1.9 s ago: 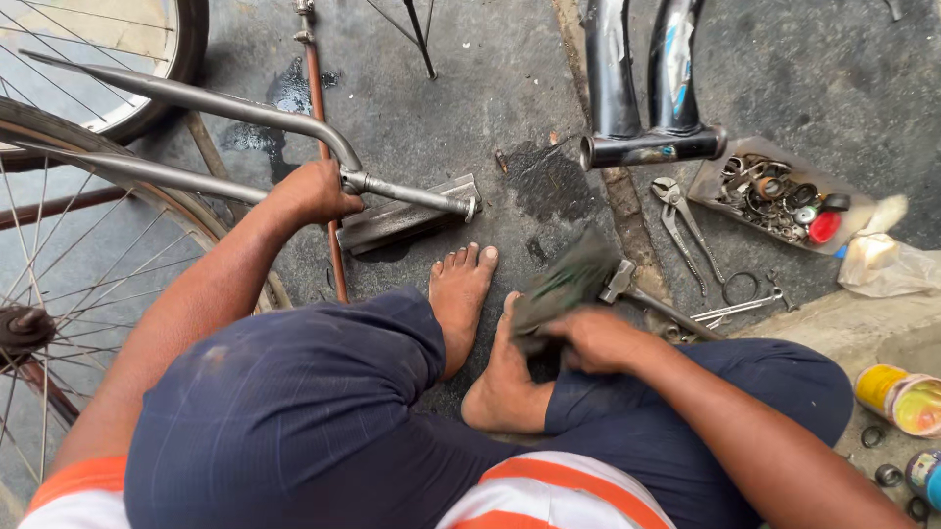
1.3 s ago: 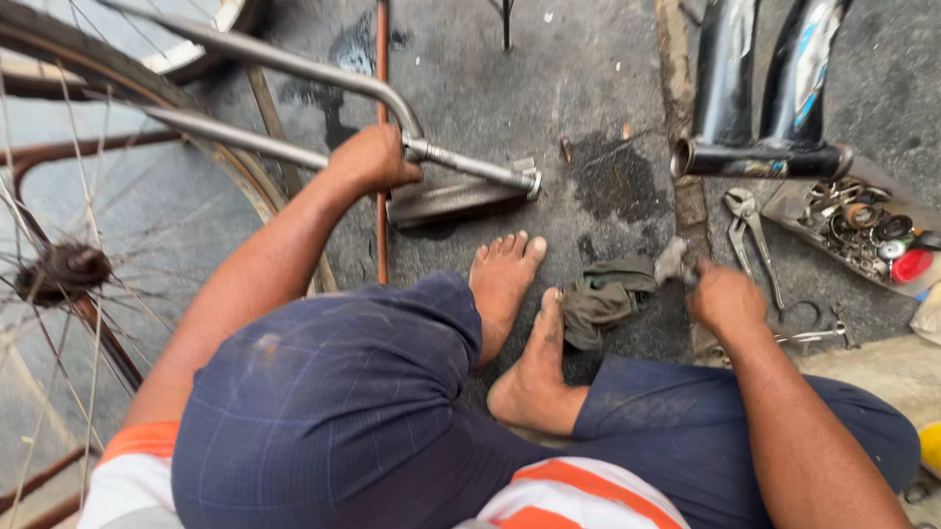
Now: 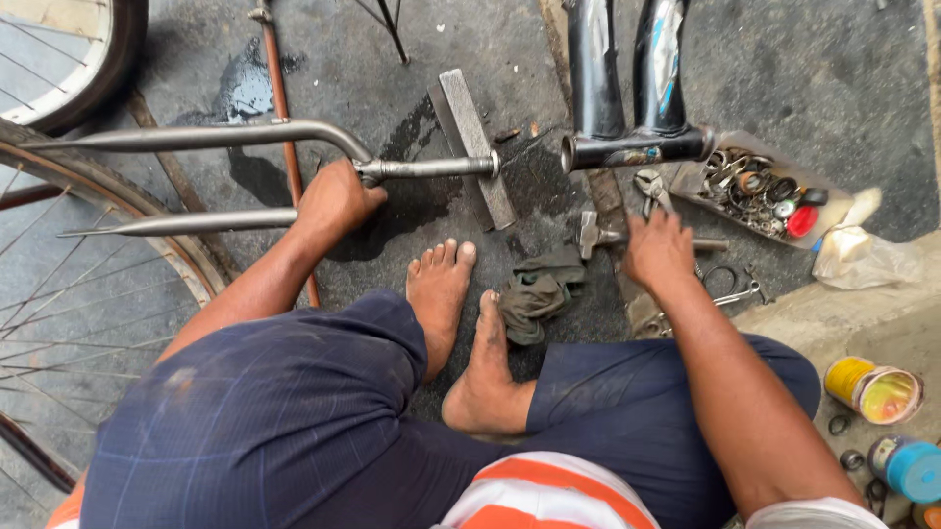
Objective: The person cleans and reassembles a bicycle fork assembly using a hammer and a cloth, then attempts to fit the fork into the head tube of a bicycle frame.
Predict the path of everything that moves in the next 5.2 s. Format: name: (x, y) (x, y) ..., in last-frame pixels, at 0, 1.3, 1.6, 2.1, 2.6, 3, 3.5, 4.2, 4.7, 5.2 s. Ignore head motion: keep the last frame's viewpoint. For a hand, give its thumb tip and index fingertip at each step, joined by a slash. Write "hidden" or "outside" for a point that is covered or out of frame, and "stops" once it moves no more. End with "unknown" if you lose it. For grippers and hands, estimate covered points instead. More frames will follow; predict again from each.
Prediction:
silver bicycle fork: (331, 134) (317, 144) (327, 148) (336, 155) (352, 146) (353, 149) (386, 239) (354, 313) (360, 267) (289, 223)
steel hammer: (612, 237) (529, 193) (519, 210) (574, 208) (610, 228) stops
left hand: (378, 200)/(353, 194) (374, 212)/(361, 200) (378, 218)/(368, 204) (386, 220)/(364, 231) (395, 227)/(378, 211) (398, 224)/(374, 204) (379, 296)/(367, 291) (338, 367)/(338, 318) (341, 320)/(318, 254) (396, 223)/(387, 212)
right hand: (637, 246)/(637, 222) (525, 243)/(541, 226) (516, 236)/(528, 222) (538, 239)/(567, 181) (521, 237)/(528, 229) (509, 243)/(522, 230) (523, 375)/(558, 319) outside/(514, 503) (549, 355)/(587, 329) (615, 264)/(631, 247)

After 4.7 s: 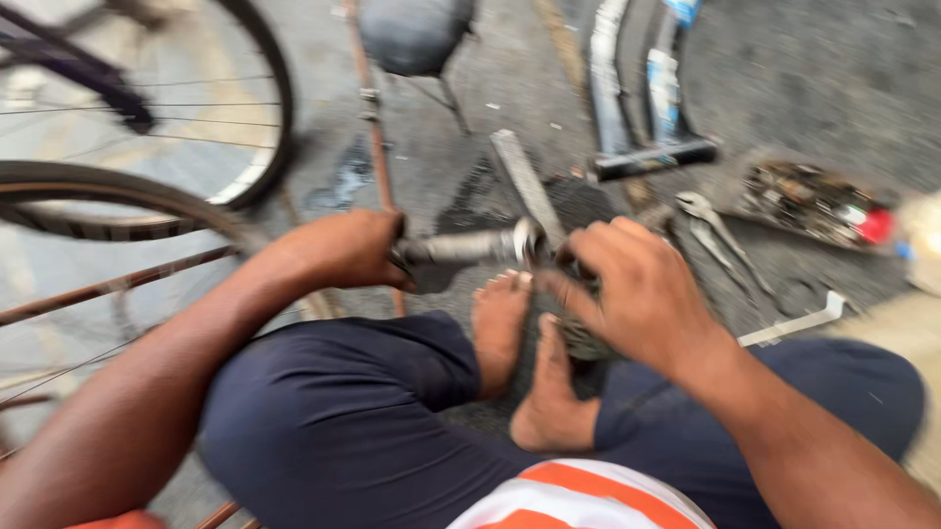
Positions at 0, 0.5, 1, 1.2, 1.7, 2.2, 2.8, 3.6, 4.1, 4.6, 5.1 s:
silver bicycle fork: (419, 251) (377, 245) (408, 236) (415, 231) (433, 221) (433, 220) (436, 211) (437, 218) (436, 214) (412, 229) (399, 233)
steel hammer: (662, 228) (660, 246) (579, 208) (582, 194) (560, 192) (583, 201) (573, 200) (549, 203) (546, 211) (536, 210) (563, 217)
left hand: (404, 288)/(391, 244) (456, 242)/(450, 236) (458, 244)/(457, 222) (461, 247)/(459, 222) (480, 255)/(451, 239) (481, 254)/(477, 256) (474, 246)/(464, 231) (466, 244)/(463, 229) (471, 251)/(460, 252) (472, 243)/(452, 265) (469, 243)/(448, 264)
right hand: (553, 287)/(581, 263) (674, 280)/(689, 263) (589, 249)/(606, 244) (587, 240)/(607, 224) (582, 243)/(596, 230) (600, 247)/(613, 239) (601, 251)/(617, 239) (588, 257)/(608, 255) (593, 272)/(605, 257) (586, 271)/(602, 254) (606, 274)/(627, 258)

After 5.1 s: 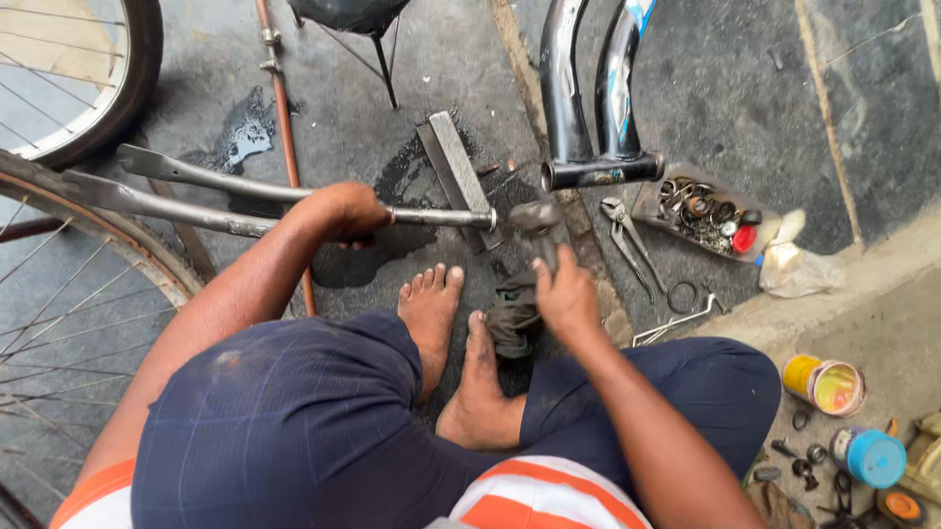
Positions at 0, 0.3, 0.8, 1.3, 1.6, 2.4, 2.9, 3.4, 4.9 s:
silver bicycle fork: (301, 195) (331, 187) (341, 167) (466, 177) (579, 294) (579, 353) (561, 379) (484, 294) (476, 344)
steel hammer: (537, 225) (566, 249) (568, 243) (565, 256) stops
dark olive cloth: (513, 319) (513, 319) (513, 319) (566, 343) (928, 423) (876, 518) (807, 494) outside outside
left hand: (393, 216)/(366, 239) (380, 210)/(368, 222) (363, 187)/(352, 201) (478, 271)/(444, 236) (591, 349)/(551, 313) (551, 380)/(546, 342) (545, 371)/(535, 360) (546, 348)/(541, 340) (533, 393)/(527, 389)
right hand: (540, 266)/(559, 250) (566, 276)/(569, 261) (584, 267)/(598, 257) (548, 335)/(543, 306) (810, 332)/(835, 298) (709, 453)/(724, 438) (653, 475)/(673, 463) (695, 452)/(708, 443) outside/(660, 519)

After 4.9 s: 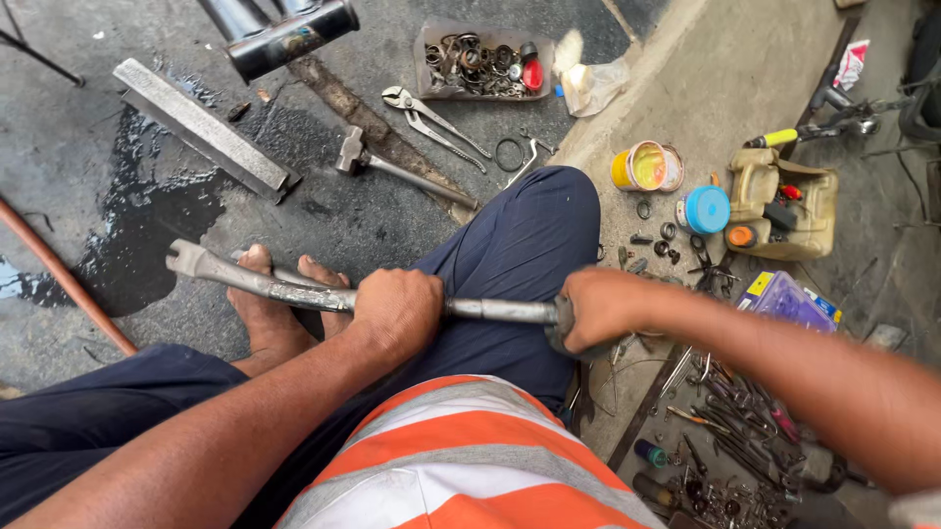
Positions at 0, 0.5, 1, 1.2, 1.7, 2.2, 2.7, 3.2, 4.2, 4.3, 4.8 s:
silver bicycle fork: (346, 300) (348, 301) (357, 304) (354, 304) (360, 301) (367, 304) (366, 302) (371, 302) (332, 282) (329, 283) (320, 262)
dark olive cloth: (565, 329) (554, 315) (571, 341) (552, 316) (580, 348) (568, 343) (564, 310) (569, 312) (632, 341) (611, 362) (604, 342)
left hand: (424, 305)/(418, 306) (429, 302)/(426, 303) (437, 302)/(437, 307) (436, 301)/(434, 304) (442, 300)/(442, 307) (450, 302)/(449, 308) (446, 292)/(446, 296) (451, 291)/(450, 296) (419, 286)/(414, 280) (422, 293)/(409, 281) (406, 258)/(398, 255)
right hand: (579, 343)/(579, 328) (571, 304)/(576, 299) (574, 339)/(583, 318) (575, 304)/(577, 299) (584, 352)/(594, 342) (592, 360)/(583, 332) (587, 289)/(587, 283) (600, 308)/(591, 282) (634, 360)/(647, 326) (613, 372)/(627, 325) (629, 241)/(606, 228)

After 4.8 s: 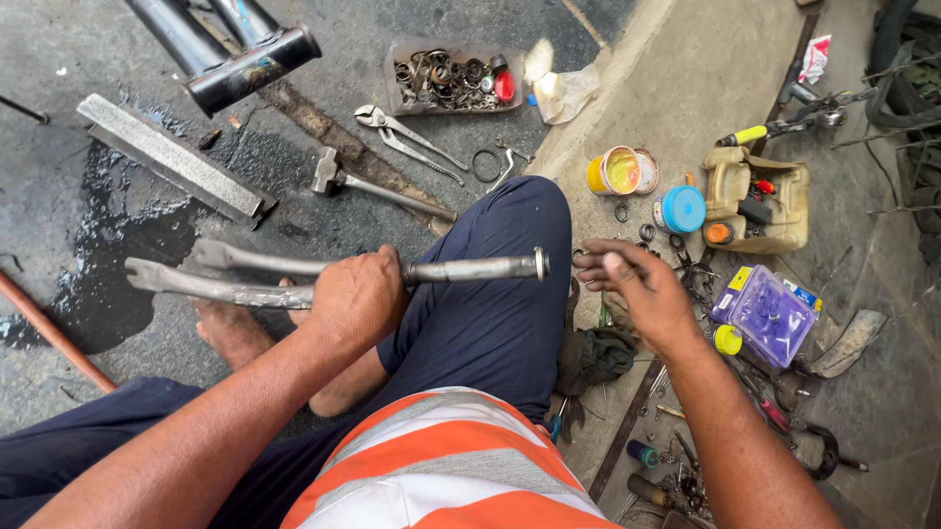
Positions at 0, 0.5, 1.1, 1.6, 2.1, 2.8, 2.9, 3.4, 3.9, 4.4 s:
silver bicycle fork: (304, 284) (354, 255) (214, 200) (35, 221) (13, 211) (35, 232) (45, 235) outside outside outside
steel hammer: (356, 182) (356, 182) (356, 182) (339, 159) (317, 140) (247, 165) (257, 165) (258, 170) (248, 137) (241, 121)
left hand: (390, 277)/(383, 274) (411, 315)/(405, 316) (302, 250)/(284, 255) (164, 239)/(160, 246) (151, 246)/(119, 252) (155, 253)/(148, 268) (152, 250)/(143, 262) (115, 240)/(90, 235) (95, 229)/(88, 236) (84, 231)/(74, 232)
right hand: (608, 257)/(587, 244) (537, 303)/(530, 256) (464, 203)/(445, 152) (362, 182)/(361, 151) (338, 159)/(344, 147) (262, 178)/(261, 159) (285, 186)/(291, 170) (282, 180)/(293, 170) (248, 173)/(249, 148) (246, 166)/(257, 150)

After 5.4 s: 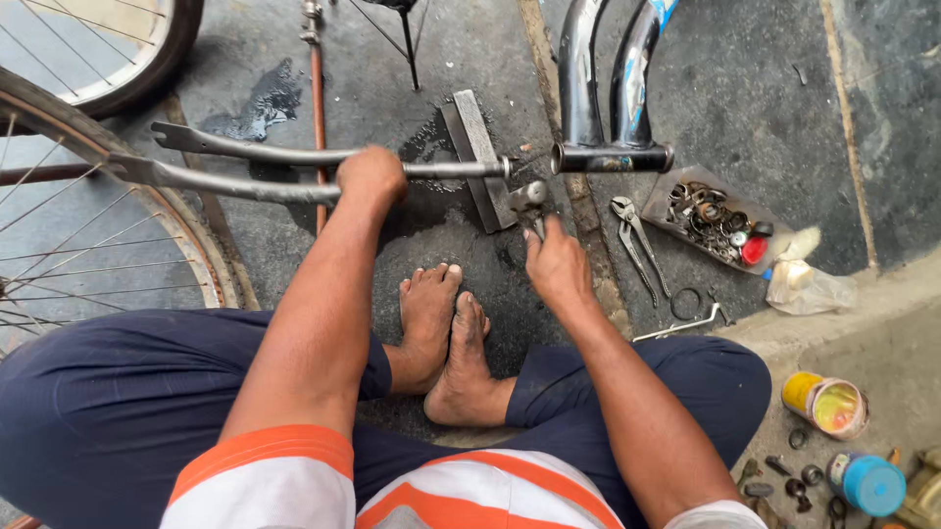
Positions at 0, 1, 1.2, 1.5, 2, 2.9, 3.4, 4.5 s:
silver bicycle fork: (331, 159) (333, 160) (333, 156) (327, 149) (341, 186) (383, 191) (504, 225) (622, 418)
steel hammer: (531, 206) (536, 179) (591, 207) (541, 201) (544, 211) (560, 246) (608, 295) (608, 295)
left hand: (392, 182)/(385, 173) (401, 199)/(393, 173) (391, 211)/(388, 183) (388, 218)/(388, 188) (399, 189)/(396, 186) (422, 226)/(401, 234) (508, 252)/(504, 253) (628, 488)/(644, 461)
right hand: (530, 233)/(547, 229) (537, 212)/(549, 192) (560, 235)/(577, 218) (538, 232)/(552, 221) (537, 238)/(556, 233) (541, 248)/(544, 247) (766, 479)/(797, 475) outside

